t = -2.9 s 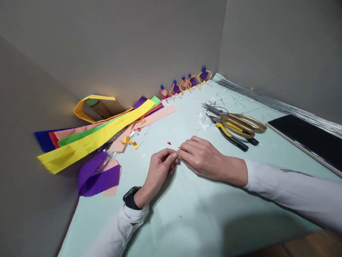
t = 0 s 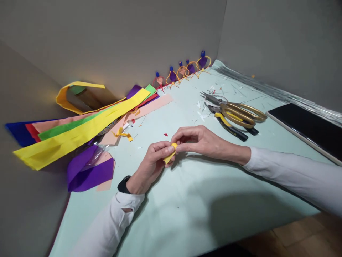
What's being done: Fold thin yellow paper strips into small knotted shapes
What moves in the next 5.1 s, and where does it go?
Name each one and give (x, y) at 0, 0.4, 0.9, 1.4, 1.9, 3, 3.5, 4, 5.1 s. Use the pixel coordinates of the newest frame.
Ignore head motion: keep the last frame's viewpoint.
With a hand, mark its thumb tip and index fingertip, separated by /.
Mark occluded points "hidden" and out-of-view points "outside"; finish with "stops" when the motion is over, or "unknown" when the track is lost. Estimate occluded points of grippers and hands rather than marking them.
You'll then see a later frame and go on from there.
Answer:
thin yellow paper strip: (172, 151) (173, 147) (176, 150) (175, 147) (177, 146) (180, 145) (181, 144) (181, 145) (171, 141)
thin white tape roll: (216, 103) (216, 103) (216, 103) (216, 103) (216, 103) (216, 103) (216, 103) (214, 100) (212, 86)
left hand: (176, 148)/(176, 153) (176, 146)/(174, 153) (176, 145)/(174, 140) (174, 143)/(176, 139) (174, 143)/(177, 139) (176, 143)/(177, 142) (177, 141)/(177, 140) (177, 141)/(177, 141) (168, 135)/(168, 134)
right hand: (174, 149)/(172, 148) (175, 147)/(172, 146) (177, 147)/(171, 146) (176, 144)/(179, 136) (175, 140)/(179, 137) (178, 144)/(177, 138) (192, 145)/(188, 145) (217, 103)/(213, 109) (212, 86)/(212, 91)

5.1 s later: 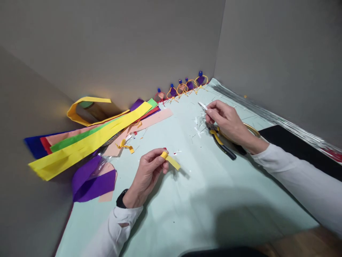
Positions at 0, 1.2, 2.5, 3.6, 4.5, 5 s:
thin yellow paper strip: (169, 159) (180, 169) (186, 182) (179, 171) (188, 188) (181, 173)
thin white tape roll: (206, 110) (182, 146) (184, 150) (182, 147) (197, 170) (189, 150)
left hand: (167, 154)/(167, 153) (178, 164)/(180, 161) (186, 182)/(188, 175) (177, 167)/(179, 164) (188, 187)/(192, 182) (179, 167)/(183, 164)
right hand: (206, 111)/(206, 114) (191, 149)/(179, 128) (188, 139)/(182, 141) (184, 162)/(181, 163) (186, 163)/(186, 168) (196, 149)/(183, 155)

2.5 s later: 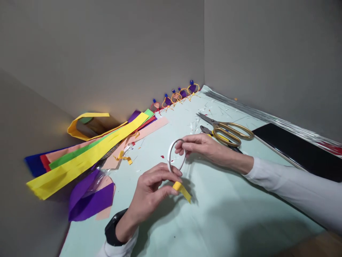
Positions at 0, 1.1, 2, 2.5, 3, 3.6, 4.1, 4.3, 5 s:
thin yellow paper strip: (181, 189) (173, 178) (183, 195) (176, 180) (177, 193) (176, 173) (171, 173) stops
thin white tape roll: (177, 156) (175, 154) (191, 175) (182, 155) (177, 171) (178, 163) (179, 162) (178, 164) (179, 166)
left hand: (181, 189)/(182, 182) (171, 175)/(172, 171) (183, 195)/(187, 189) (174, 174)/(178, 170) (178, 185)/(179, 194) (176, 176)/(178, 167) (179, 175)/(171, 167) (176, 176)/(172, 168) (172, 178)/(174, 171)
right hand: (181, 145)/(176, 148) (179, 169)/(176, 169) (180, 169)/(181, 174) (188, 154)/(176, 161) (179, 185)/(169, 181) (181, 174)/(174, 170) (179, 172)/(174, 167) (178, 173)/(174, 168) (180, 174)/(171, 171)

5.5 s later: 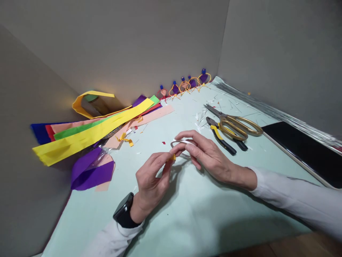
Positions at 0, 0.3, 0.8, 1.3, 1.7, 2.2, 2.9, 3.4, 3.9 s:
thin yellow paper strip: (174, 158) (164, 153) (159, 152) (160, 151) (158, 150) (160, 152) (169, 160) (171, 162) (172, 161)
thin white tape roll: (182, 149) (186, 144) (181, 156) (182, 158) (181, 158) (181, 159) (184, 160) (183, 161) hidden
left hand: (170, 162)/(178, 155) (165, 157)/(163, 151) (165, 153)/(161, 149) (164, 151)/(161, 148) (162, 150)/(159, 148) (165, 152)/(162, 150) (172, 163)/(173, 157) (173, 163)/(177, 159) (174, 164)/(176, 160)
right hand: (185, 145)/(175, 142) (187, 141)/(181, 140) (185, 153)/(180, 156) (187, 156)/(177, 158) (186, 155)/(178, 158) (181, 158)/(176, 159) (182, 157)/(177, 160) (181, 159)/(177, 159) (180, 160)/(178, 159)

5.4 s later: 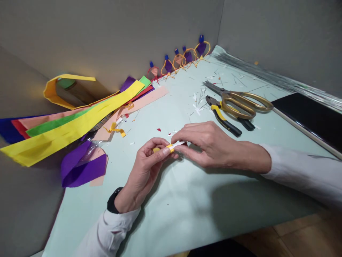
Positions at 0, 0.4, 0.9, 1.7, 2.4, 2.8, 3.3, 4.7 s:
right hand: (178, 146)/(173, 145) (176, 147)/(170, 145) (176, 151)/(167, 147) (177, 153)/(176, 150) (181, 149)/(181, 150) (179, 149)/(179, 148) (181, 146)/(179, 149) (178, 147)/(174, 148)

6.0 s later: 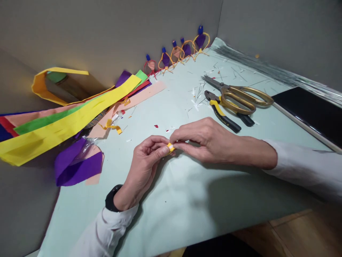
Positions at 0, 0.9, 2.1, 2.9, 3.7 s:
left hand: (172, 147)/(169, 144) (175, 146)/(172, 144) (173, 145)/(169, 144) (173, 145)/(166, 146) (167, 141)/(164, 136)
right hand: (177, 145)/(172, 148) (177, 146)/(174, 147) (172, 154)/(181, 160) (173, 158)/(176, 161) (189, 117)/(191, 116)

